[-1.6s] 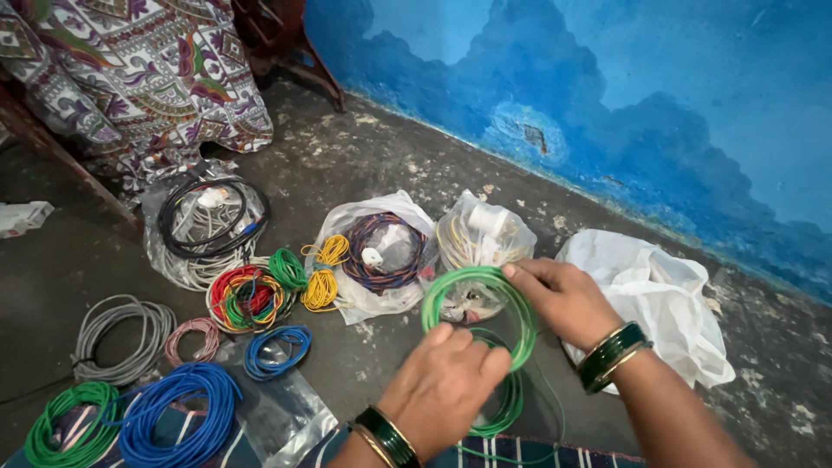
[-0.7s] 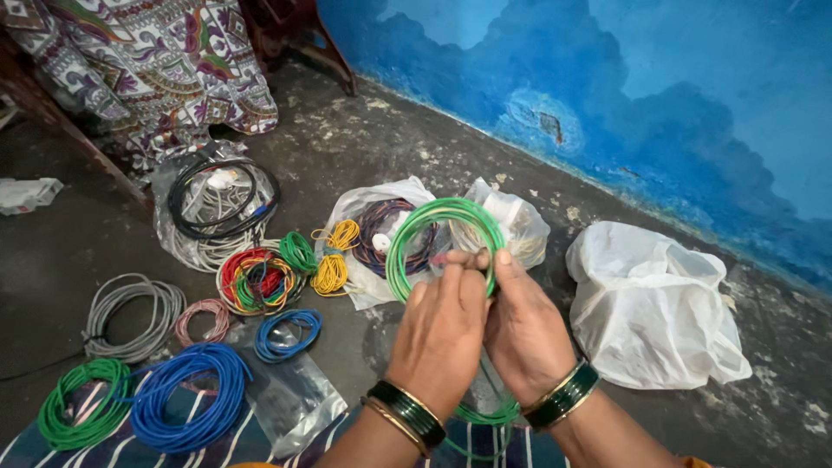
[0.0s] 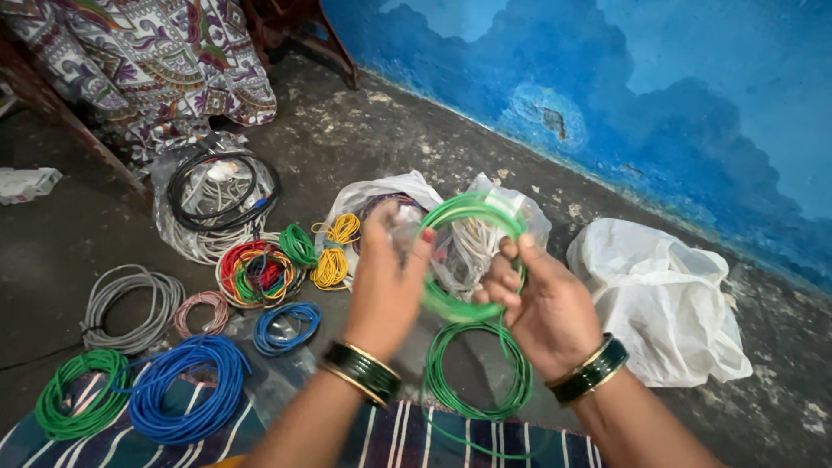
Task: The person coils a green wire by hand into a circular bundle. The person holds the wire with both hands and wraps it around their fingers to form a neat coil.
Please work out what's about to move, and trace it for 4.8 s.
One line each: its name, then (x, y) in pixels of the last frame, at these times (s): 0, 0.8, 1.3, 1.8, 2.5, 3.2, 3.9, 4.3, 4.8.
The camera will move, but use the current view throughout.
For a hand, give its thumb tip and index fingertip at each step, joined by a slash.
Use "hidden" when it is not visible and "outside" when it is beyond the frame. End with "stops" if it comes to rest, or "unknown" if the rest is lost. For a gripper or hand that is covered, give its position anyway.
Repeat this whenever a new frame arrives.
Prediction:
green wire coil: (471, 257) (450, 297) (442, 293) (434, 281) (471, 297) (460, 341) (458, 281) (471, 287) (484, 316)
left hand: (431, 231)/(407, 204) (419, 232)/(400, 285) (407, 234)/(383, 280) (383, 223)/(367, 273) (413, 232)/(448, 276) (464, 296)/(461, 322) (413, 237)/(412, 270) (425, 241)/(423, 275) (434, 247)/(470, 278)
right hand: (528, 236)/(508, 255) (494, 247)/(471, 277) (486, 260)/(457, 234) (510, 247)/(456, 226) (502, 261)/(480, 238) (467, 305)/(460, 267) (498, 268)/(472, 253) (516, 248)/(488, 230) (511, 261)/(478, 250)

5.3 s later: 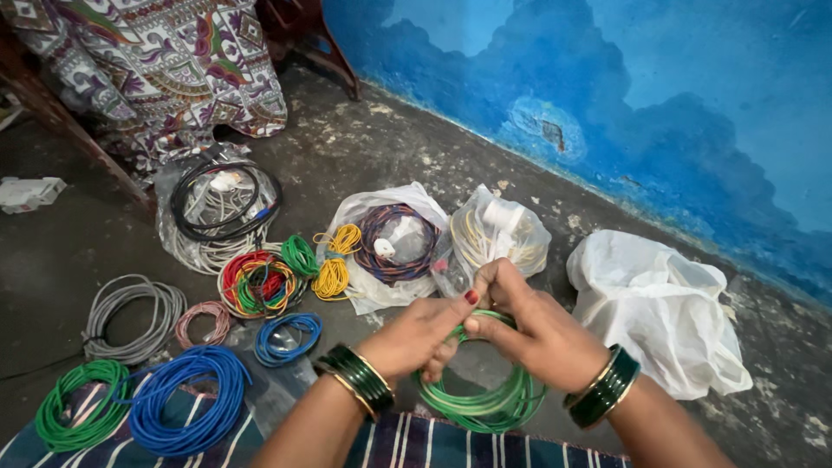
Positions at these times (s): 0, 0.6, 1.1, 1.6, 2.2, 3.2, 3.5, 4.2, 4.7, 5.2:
green wire coil: (474, 363) (430, 261) (443, 276) (417, 267) (457, 283) (451, 369) (450, 359) (441, 337) (428, 299) (437, 284)
left hand: (472, 297)/(470, 336) (358, 223)/(378, 262) (366, 252)/(392, 289) (341, 245)/(372, 279) (384, 272)/(419, 297) (429, 277)/(446, 328) (432, 286)/(446, 327) (426, 266)/(408, 308) (389, 233)/(381, 277) (373, 232)/(386, 274)
right hand: (469, 323)/(478, 298) (482, 281)/(452, 260) (516, 274)/(465, 268) (474, 305)/(449, 293) (484, 303)/(472, 302) (470, 338)/(466, 334) (475, 328)/(471, 328) (482, 311)/(456, 308) (490, 304)/(465, 281) (468, 285)/(450, 278)

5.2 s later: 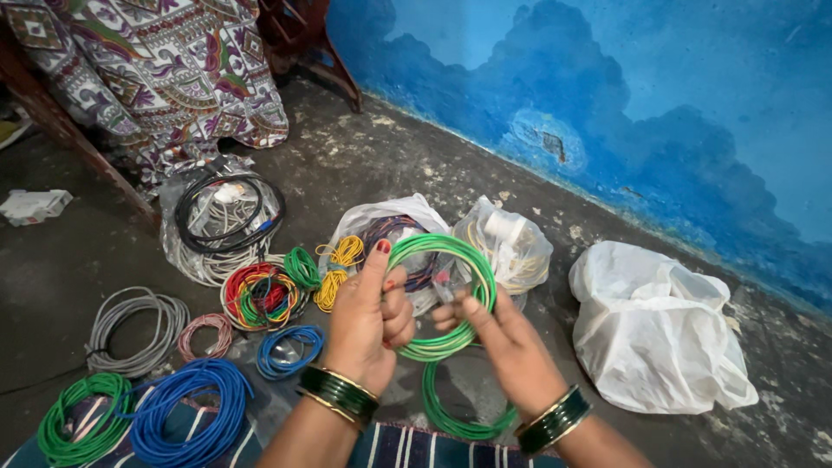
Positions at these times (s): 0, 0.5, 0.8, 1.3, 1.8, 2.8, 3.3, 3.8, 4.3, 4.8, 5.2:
green wire coil: (437, 298) (469, 302) (443, 379) (442, 375) (436, 323) (438, 291) (450, 317) (439, 363) (420, 316) (417, 307) (422, 293)
left hand: (373, 246)/(386, 288) (405, 264)/(438, 299) (437, 293)/(445, 352) (459, 328)/(451, 359) (421, 277)/(418, 308) (360, 266)/(383, 309) (373, 247)/(427, 271) (427, 281)/(403, 321) (378, 247)/(364, 295) (368, 236)/(358, 286) (352, 236)/(354, 293)
right hand: (468, 299)/(450, 292) (506, 282)/(497, 290) (456, 347)/(462, 345) (463, 348)/(470, 336) (474, 322)/(464, 312) (486, 300)/(446, 294) (492, 294)/(489, 318) (465, 333)/(468, 357) (463, 335)/(441, 318) (488, 295)/(468, 291) (466, 305)/(433, 294)

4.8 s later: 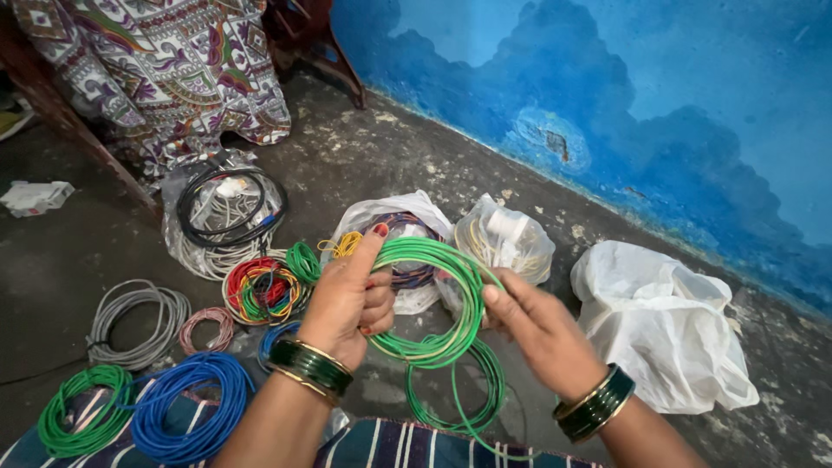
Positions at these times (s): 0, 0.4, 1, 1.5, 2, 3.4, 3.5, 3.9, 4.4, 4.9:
green wire coil: (421, 303) (427, 288) (429, 291) (434, 289) (444, 376) (427, 302) (436, 306) (467, 306) (466, 377) (466, 376)
left hand: (373, 231)/(363, 281) (358, 231)/(358, 288) (352, 272)/(379, 315) (364, 281)/(396, 311) (442, 303)/(441, 338) (369, 244)/(377, 288) (375, 250)/(387, 295) (391, 261)/(429, 305) (458, 327)/(462, 324) (470, 310)/(447, 354)
right hand: (493, 292)/(473, 288) (471, 301)/(438, 290) (487, 292)/(459, 310) (455, 314)/(459, 300) (463, 372)/(447, 341) (459, 331)/(468, 260) (466, 305)/(455, 278) (503, 279)/(495, 292) (472, 339)/(460, 343) (466, 343)/(476, 319)

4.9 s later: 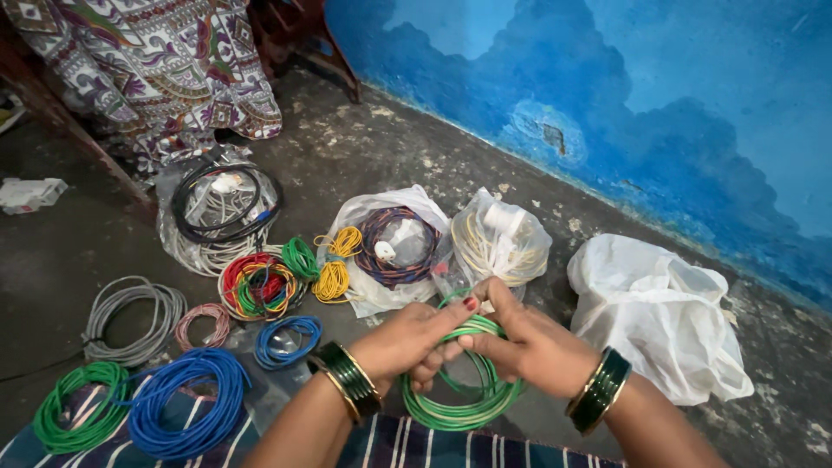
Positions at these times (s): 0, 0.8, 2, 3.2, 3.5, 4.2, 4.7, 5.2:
green wire coil: (463, 371) (434, 316) (464, 287) (423, 288) (429, 296) (436, 296) (485, 266) (446, 321)
left hand: (466, 304)/(444, 349) (395, 251)/(383, 299) (397, 261)/(424, 299) (360, 222)/(357, 280) (356, 244)/(367, 301) (361, 277)/(392, 316) (406, 303)/(441, 324) (383, 261)/(407, 287)
right hand: (463, 337)/(472, 313) (493, 278)/(455, 257) (509, 270)/(495, 276) (458, 302)/(440, 277) (465, 299)/(454, 267) (481, 290)/(471, 302) (536, 256)/(524, 279) (485, 291)/(477, 304)

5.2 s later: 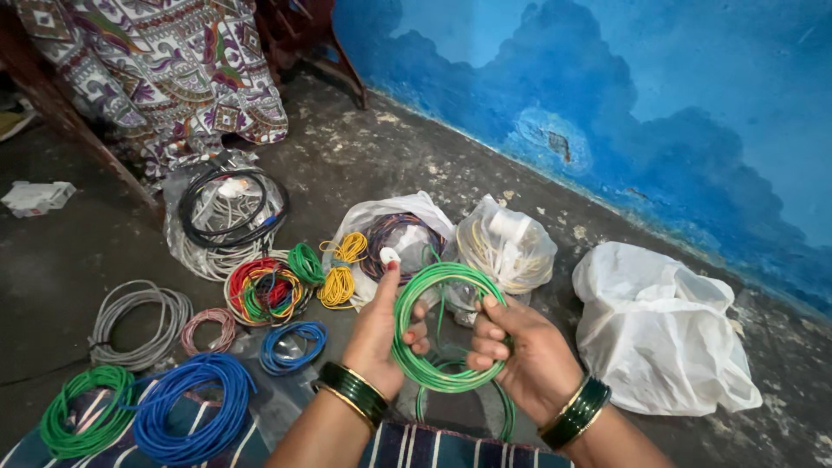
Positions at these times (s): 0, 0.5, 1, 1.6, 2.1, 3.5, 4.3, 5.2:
green wire coil: (451, 328) (452, 324) (443, 325) (447, 326) (375, 274) (424, 336) (420, 309) (433, 296)
left hand: (388, 266)/(412, 292) (413, 276)/(425, 297) (407, 276)/(424, 292) (408, 273)/(404, 293) (330, 239)/(335, 247) (422, 291)/(441, 290) (389, 253)/(400, 258) (385, 257)/(397, 256)
right hand: (491, 298)/(483, 311) (490, 299)/(489, 317) (490, 300)/(468, 305) (534, 274)/(476, 290) (562, 286)/(570, 285) (486, 351)/(469, 326) (464, 357)/(458, 273) (467, 306)/(449, 295)

